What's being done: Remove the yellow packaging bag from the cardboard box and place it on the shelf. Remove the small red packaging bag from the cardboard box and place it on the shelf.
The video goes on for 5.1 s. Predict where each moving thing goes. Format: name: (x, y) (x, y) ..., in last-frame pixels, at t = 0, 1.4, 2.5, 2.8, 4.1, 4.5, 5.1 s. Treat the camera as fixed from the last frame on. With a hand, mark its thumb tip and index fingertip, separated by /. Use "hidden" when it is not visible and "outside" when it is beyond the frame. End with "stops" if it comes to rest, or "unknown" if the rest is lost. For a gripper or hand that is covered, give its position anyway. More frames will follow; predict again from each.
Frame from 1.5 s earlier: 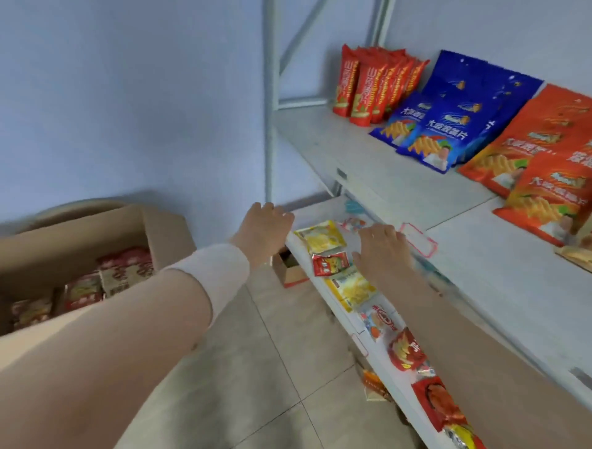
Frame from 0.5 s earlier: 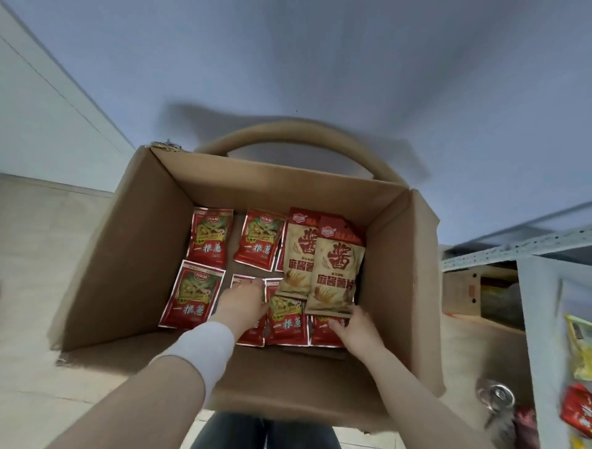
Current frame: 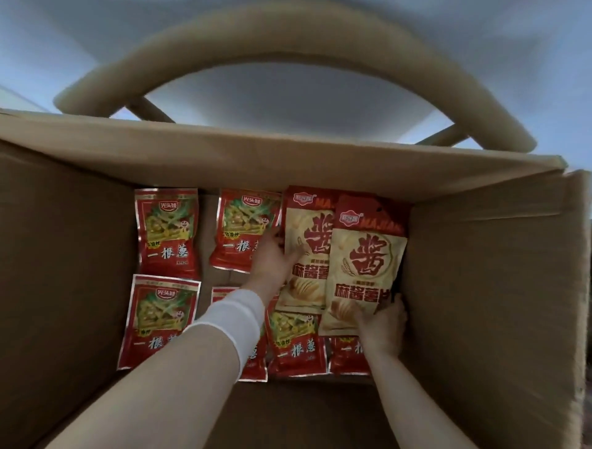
right hand: (348, 300)/(397, 290) outside unknown

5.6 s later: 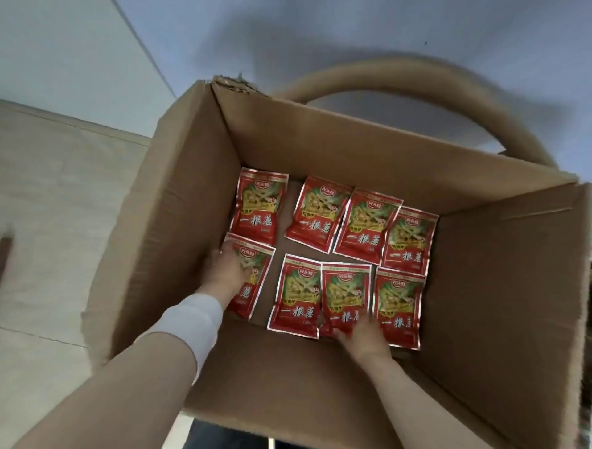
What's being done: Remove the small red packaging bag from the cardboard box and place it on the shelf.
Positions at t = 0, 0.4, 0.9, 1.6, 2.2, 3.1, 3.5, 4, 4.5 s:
small red snack packet: (246, 276) (251, 282) (263, 270) outside hidden hidden hidden hidden hidden
small red snack packet: (345, 298) (343, 300) (346, 298) outside hidden hidden hidden hidden hidden
left hand: (252, 267)/(235, 244) (253, 278)/(224, 255) (263, 271)/(249, 263) (495, 352)/(475, 323) unknown
right hand: (334, 327)/(358, 308) (332, 317)/(370, 313) (336, 316)/(350, 313) outside unknown

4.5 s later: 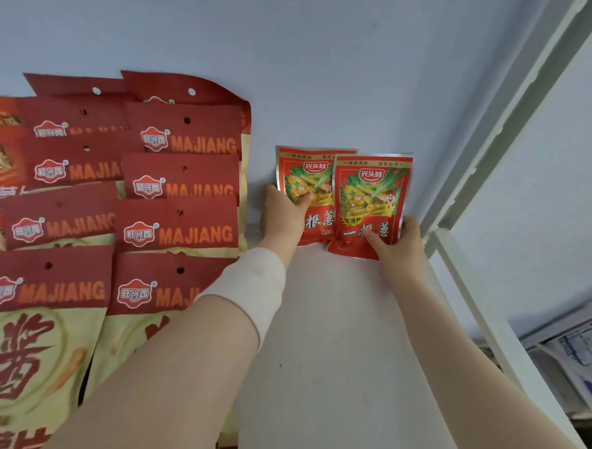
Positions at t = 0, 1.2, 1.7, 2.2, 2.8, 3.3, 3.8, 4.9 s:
small red snack packet: (312, 194) (314, 165) stops
small red snack packet: (370, 206) (375, 177) stops

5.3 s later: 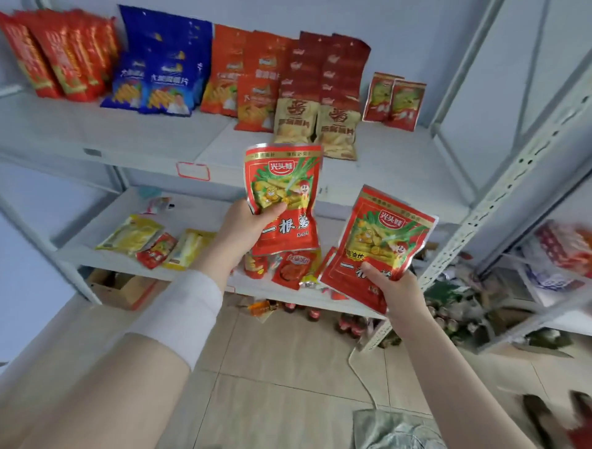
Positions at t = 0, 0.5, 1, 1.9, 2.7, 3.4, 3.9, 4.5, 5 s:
small red snack packet: (283, 198) (367, 130) (387, 109) (380, 107) (379, 98) stops
small red snack packet: (380, 248) (421, 161) (416, 127) (403, 127) (409, 115) stops
left hand: (288, 200)/(283, 202) (370, 126)/(363, 128) (394, 103)/(390, 104) (388, 98)/(372, 76) (266, 132)/(263, 116) outside outside outside outside
right hand: (358, 260)/(369, 258) (407, 162)/(414, 162) (409, 124)/(415, 122) (400, 117)/(423, 107) (312, 131)/(313, 120) outside outside outside outside

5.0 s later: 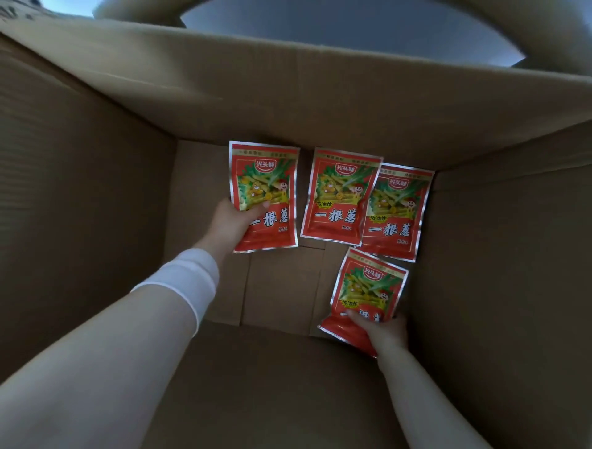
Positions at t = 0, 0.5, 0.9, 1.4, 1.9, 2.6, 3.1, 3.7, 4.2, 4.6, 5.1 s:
small red snack packet: (265, 196) (234, 251) hidden hidden hidden hidden hidden hidden hidden hidden hidden
small red snack packet: (365, 299) (407, 335) outside hidden hidden hidden hidden hidden hidden hidden hidden
left hand: (271, 203)/(261, 198) (239, 266)/(224, 235) unknown
right hand: (345, 312)/(380, 308) (390, 378)/(406, 346) unknown

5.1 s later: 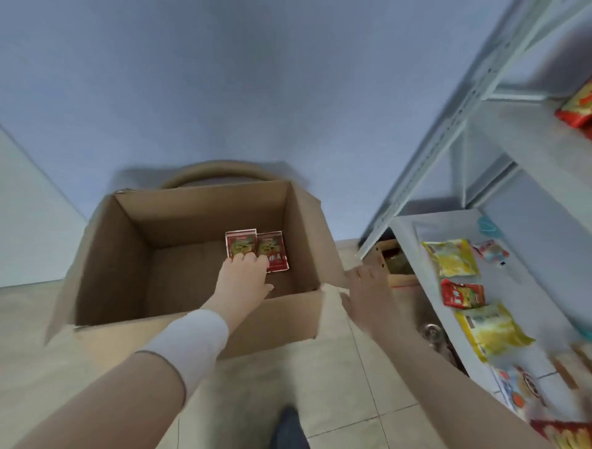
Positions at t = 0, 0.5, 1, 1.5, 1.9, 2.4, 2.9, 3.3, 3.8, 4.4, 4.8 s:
small red snack packet: (241, 245) (241, 245) (242, 255) (226, 253) (211, 238) (265, 289) outside outside outside outside outside
small red snack packet: (272, 251) (272, 251) (266, 251) (262, 256) (253, 240) (347, 327) hidden hidden hidden outside outside
left hand: (276, 280)/(267, 260) (227, 254)/(218, 247) (239, 252)/(228, 254) (225, 251)/(222, 252) (208, 230)/(206, 233) (260, 276)/(257, 274) outside unknown
right hand: (339, 310)/(347, 289) (267, 260)/(274, 251) (259, 265)/(274, 255) (256, 265)/(265, 269) (249, 253)/(259, 252) (328, 352)/(339, 350) outside unknown

